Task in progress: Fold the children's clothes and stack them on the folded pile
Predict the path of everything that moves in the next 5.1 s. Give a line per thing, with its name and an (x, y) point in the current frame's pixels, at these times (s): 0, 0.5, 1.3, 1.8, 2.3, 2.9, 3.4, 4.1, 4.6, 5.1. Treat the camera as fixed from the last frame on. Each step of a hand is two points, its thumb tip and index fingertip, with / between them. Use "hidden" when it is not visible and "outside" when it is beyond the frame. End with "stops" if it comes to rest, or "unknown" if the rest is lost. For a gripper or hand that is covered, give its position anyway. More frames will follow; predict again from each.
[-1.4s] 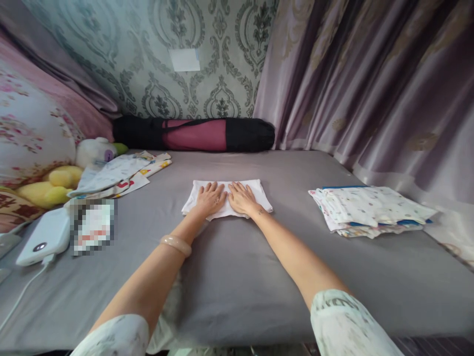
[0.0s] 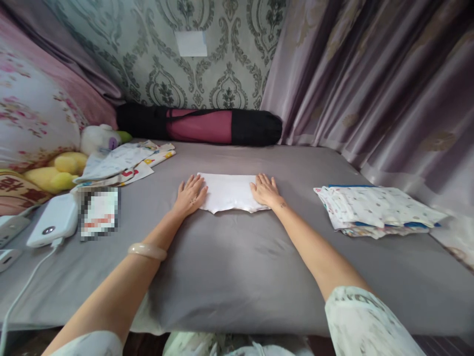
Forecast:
left hand: (205, 188)/(205, 180) (207, 190)/(208, 183) (206, 190)/(207, 183) (200, 190)/(205, 181) (196, 189)/(202, 179) (190, 185)/(196, 177) (186, 179)/(192, 176) (184, 178)/(192, 177) (200, 186)/(198, 177) (212, 197)/(211, 185)
right hand: (252, 184)/(257, 176) (239, 187)/(243, 178) (224, 185)/(229, 178) (213, 184)/(219, 176) (210, 185)/(216, 176) (201, 189)/(207, 179) (194, 182)/(198, 174) (191, 191)/(195, 181) (212, 185)/(212, 175) (217, 193)/(218, 182)

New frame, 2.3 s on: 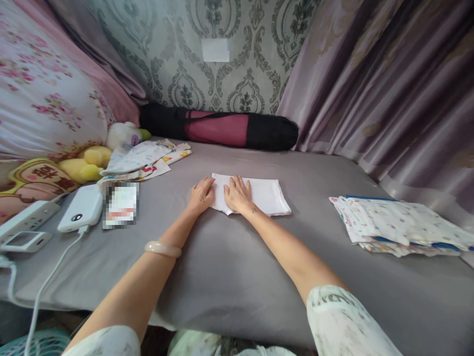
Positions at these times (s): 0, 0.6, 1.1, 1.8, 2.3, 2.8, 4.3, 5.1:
left hand: (211, 189)/(216, 180) (205, 185)/(211, 178) (203, 179)/(207, 176) (200, 178)/(207, 177) (215, 187)/(214, 178) (226, 198)/(225, 186) (205, 196)/(199, 186) (141, 207)/(128, 208)
right hand: (225, 186)/(230, 178) (215, 189)/(221, 180) (209, 182)/(212, 174) (206, 191)/(210, 181) (227, 187)/(227, 177) (231, 195)/(232, 184) (265, 188)/(267, 182) (266, 188)/(267, 182)

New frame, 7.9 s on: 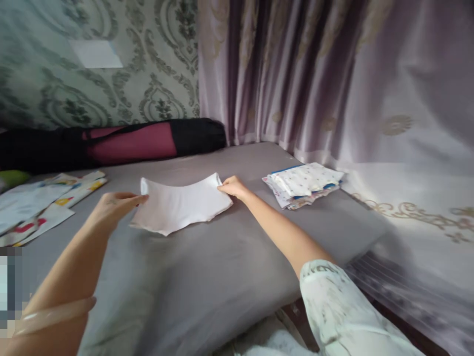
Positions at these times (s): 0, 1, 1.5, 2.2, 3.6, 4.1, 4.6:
folded plain white garment: (181, 205) (304, 166) (309, 171) (303, 176) (310, 176) stops
left hand: (149, 198)/(143, 201) (275, 161)/(269, 166) (287, 171)/(281, 177) (276, 176)/(271, 176) (240, 200)/(237, 190) unknown
right hand: (219, 189)/(222, 192) (327, 154)/(327, 150) (332, 154)/(336, 149) (330, 165)/(327, 164) (287, 176)/(285, 170) (275, 173)/(272, 166) (211, 193)/(205, 189)

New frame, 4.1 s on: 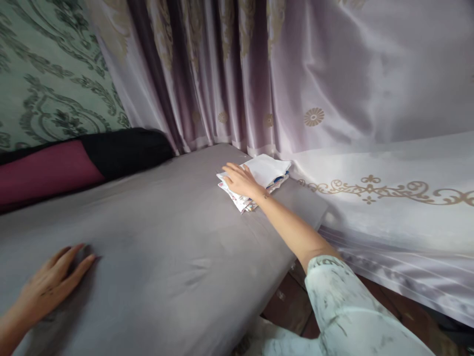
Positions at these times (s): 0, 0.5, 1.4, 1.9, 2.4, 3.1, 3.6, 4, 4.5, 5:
white baby top with blue trim: hidden hidden outside outside outside outside (8, 240) (60, 230) (94, 215) (137, 233)
right hand: (225, 177)/(222, 170) (153, 219)/(146, 216) (117, 238)/(119, 229) (117, 238)/(118, 228) (115, 239)/(118, 229) (117, 239)/(117, 228) (106, 227)/(103, 213) (109, 217)/(105, 218) (120, 181)/(122, 186) (150, 209)/(150, 211)

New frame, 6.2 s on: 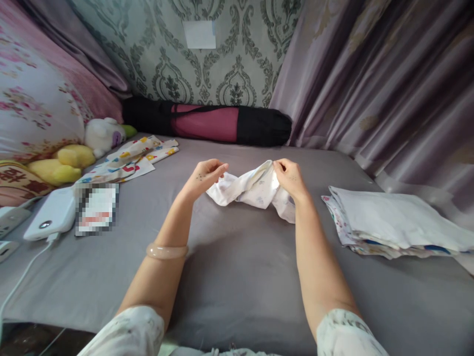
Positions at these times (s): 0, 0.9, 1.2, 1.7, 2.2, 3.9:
white baby top with blue trim: (252, 188) (259, 182) (258, 181) (259, 184) (239, 186) (234, 157)
left hand: (230, 166)/(228, 173) (244, 187)/(239, 182) (241, 183)/(237, 181) (235, 174)/(238, 176) (213, 155)/(212, 161) unknown
right hand: (275, 162)/(271, 168) (277, 155)/(275, 166) (276, 153)/(274, 165) (284, 161)/(283, 170) (270, 172)/(270, 173) (276, 115)/(274, 127)

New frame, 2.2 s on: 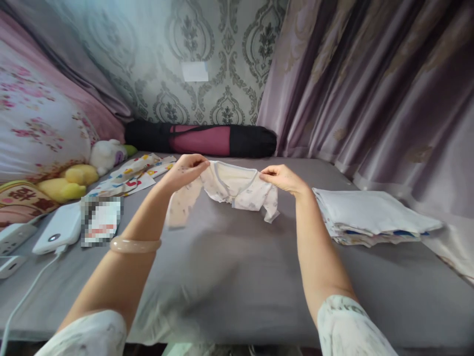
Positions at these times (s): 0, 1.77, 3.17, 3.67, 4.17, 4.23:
white baby top with blue trim: (233, 190) (228, 166) (226, 200) (230, 219) stops
right hand: (258, 177)/(259, 178) (258, 132)/(258, 141) (257, 143)/(260, 152) (248, 184)/(248, 187) (243, 186)/(246, 187) (242, 185)/(246, 186)

